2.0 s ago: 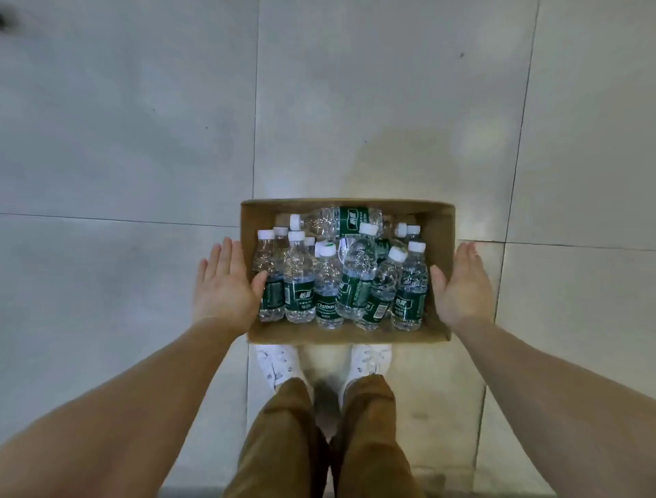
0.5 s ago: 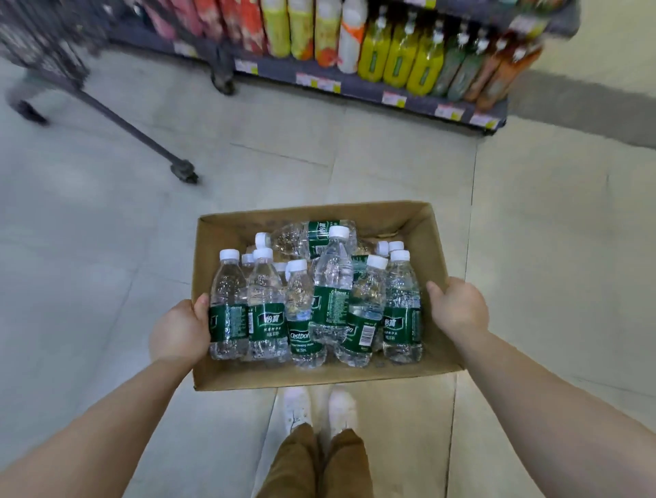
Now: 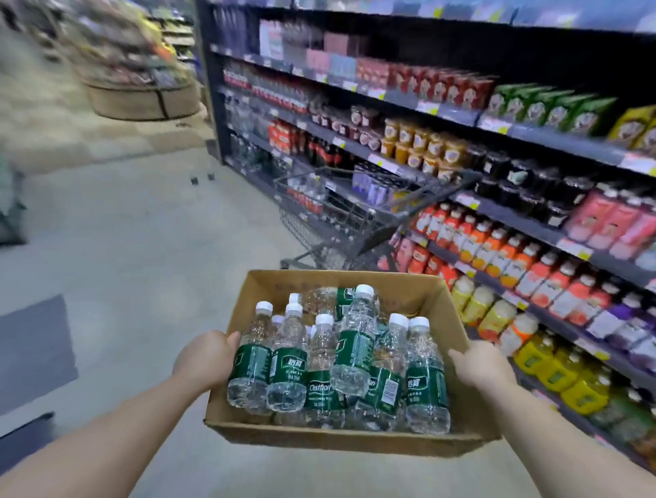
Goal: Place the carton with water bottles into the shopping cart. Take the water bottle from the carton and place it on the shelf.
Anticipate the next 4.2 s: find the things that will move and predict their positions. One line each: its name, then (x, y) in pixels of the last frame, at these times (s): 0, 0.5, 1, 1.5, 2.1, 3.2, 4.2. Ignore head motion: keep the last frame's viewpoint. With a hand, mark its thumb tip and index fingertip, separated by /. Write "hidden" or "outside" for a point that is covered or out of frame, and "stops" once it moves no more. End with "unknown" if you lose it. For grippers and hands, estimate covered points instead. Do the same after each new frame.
open cardboard carton: (346, 361) (226, 206) (269, 142) (317, 145) (334, 198) (329, 189) (329, 189)
green-label water bottle: (355, 344) (355, 344) (355, 344) (355, 344) (355, 344) (332, 209) (338, 205)
green-label water bottle: (289, 359) (289, 359) (289, 359) (289, 359) (289, 359) (289, 359) (320, 205)
left hand: (234, 329)/(224, 356) (145, 179)/(136, 197) (218, 126)/(212, 137) (292, 131)/(286, 138) (311, 186)/(306, 192) (317, 207)/(309, 202) (317, 210)/(316, 201)
right hand: (447, 347)/(460, 359) (301, 207)/(314, 215) (322, 149)/(329, 156) (359, 168)/(363, 177) (364, 223)/(364, 232) (325, 203)/(336, 215) (331, 199)/(346, 210)

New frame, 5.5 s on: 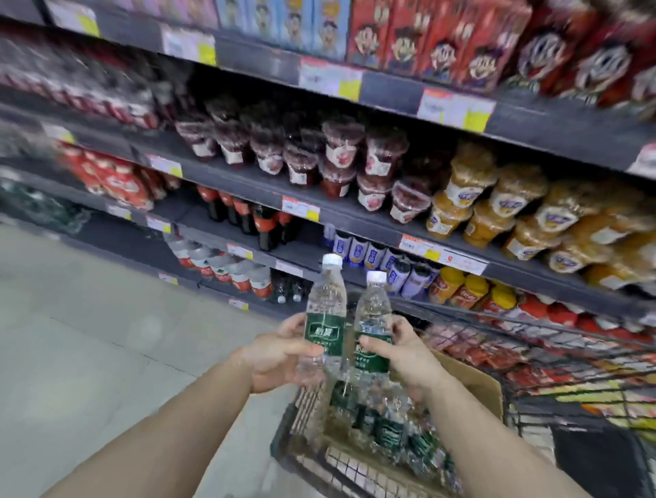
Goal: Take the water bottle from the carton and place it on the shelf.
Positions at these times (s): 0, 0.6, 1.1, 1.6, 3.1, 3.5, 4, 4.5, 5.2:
green-label water bottle: (373, 334) outside outside outside outside outside outside outside outside
green-label water bottle: (325, 320) outside outside outside outside outside outside outside outside
left hand: (324, 362)/(328, 324) outside outside outside outside outside outside outside outside
right hand: (357, 338)/(374, 321) outside outside outside outside outside outside outside outside

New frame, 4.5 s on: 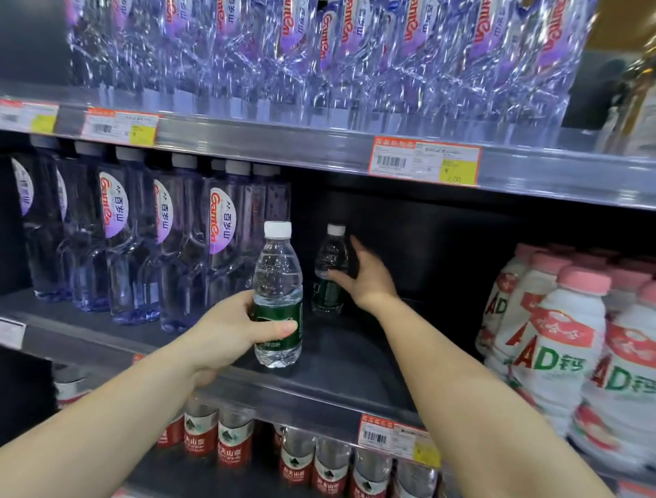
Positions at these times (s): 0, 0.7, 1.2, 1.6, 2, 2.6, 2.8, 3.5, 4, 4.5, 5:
green-label water bottle: (278, 296) (356, 293) (365, 278) (365, 277) (364, 277) (368, 271) stops
left hand: (295, 329)/(293, 307) (351, 328)/(333, 291) (317, 323)/(307, 288) (322, 327)/(320, 297) (324, 316)/(315, 287) (451, 415)/(403, 347) outside unknown
right hand: (328, 271)/(348, 238) (344, 288)/(361, 254) (352, 273)/(370, 245) (351, 280)/(372, 245) (346, 284)/(384, 246) (510, 418)/(548, 349) unknown

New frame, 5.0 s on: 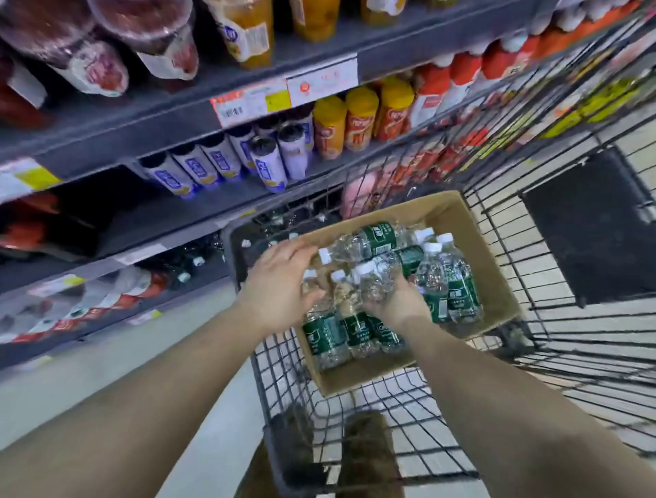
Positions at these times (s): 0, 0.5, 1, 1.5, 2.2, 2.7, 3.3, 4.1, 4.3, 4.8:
green-label water bottle: (379, 300) (363, 290) (325, 300) (90, 345) hidden hidden hidden hidden hidden hidden
green-label water bottle: (433, 285) (433, 285) (430, 282) (235, 250) hidden hidden hidden hidden hidden hidden
left hand: (325, 287)/(315, 239) (379, 333)/(355, 288) (354, 334)/(319, 295) (165, 397)/(112, 328) unknown
right hand: (366, 303)/(393, 270) (381, 283)/(380, 269) (409, 295)/(443, 292) (213, 305)/(260, 204) unknown

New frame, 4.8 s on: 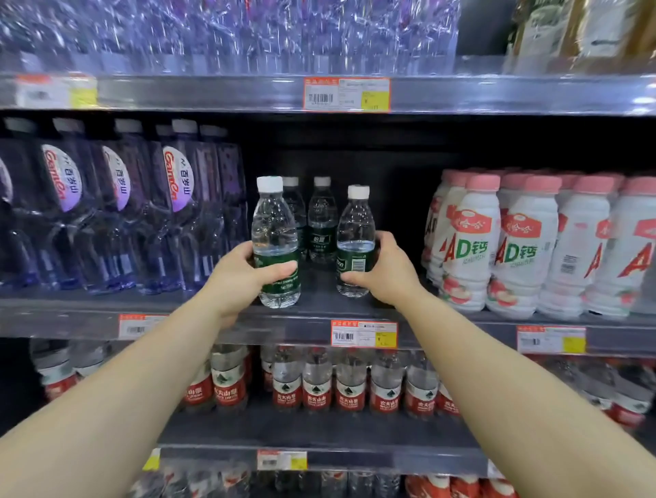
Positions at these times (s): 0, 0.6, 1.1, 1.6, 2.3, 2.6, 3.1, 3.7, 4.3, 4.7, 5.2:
green-label water bottle: (276, 243) (276, 248) (278, 250) (281, 250) (280, 251) (279, 252) (338, 245) (380, 231) (388, 225) (382, 223) (381, 224)
green-label water bottle: (356, 242) (361, 235) (363, 232) (361, 230) (352, 224) stops
left hand: (298, 266)/(284, 248) (298, 268)/(284, 250) (299, 268)/(284, 251) (304, 269)/(276, 249) (298, 275)/(284, 252) (300, 275)/(283, 251) (346, 279)/(316, 245) (297, 276)/(277, 244) (298, 281)/(279, 246) stops
right hand: (342, 274)/(370, 235) (352, 250)/(375, 229) (350, 255)/(374, 232) (353, 246)/(386, 192) (339, 228)/(357, 197) (341, 227)/(365, 190) (326, 240)/(337, 213) (367, 232)/(394, 197) (381, 226)/(404, 194) (375, 223)/(399, 193) (380, 219)/(397, 194)

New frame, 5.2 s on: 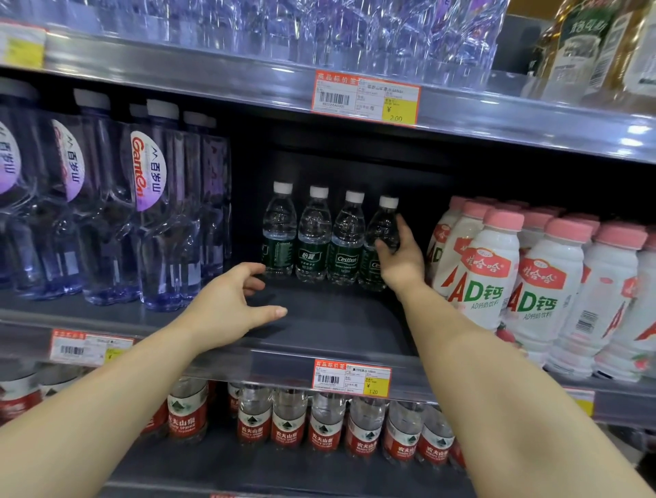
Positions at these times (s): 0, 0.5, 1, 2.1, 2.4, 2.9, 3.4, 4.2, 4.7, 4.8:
left hand: (285, 307)/(264, 261) (280, 301)/(260, 261) (299, 295)/(276, 267) outside outside outside outside outside outside outside
right hand: (379, 240)/(400, 214) (379, 240)/(405, 216) (367, 286)/(381, 259) unknown

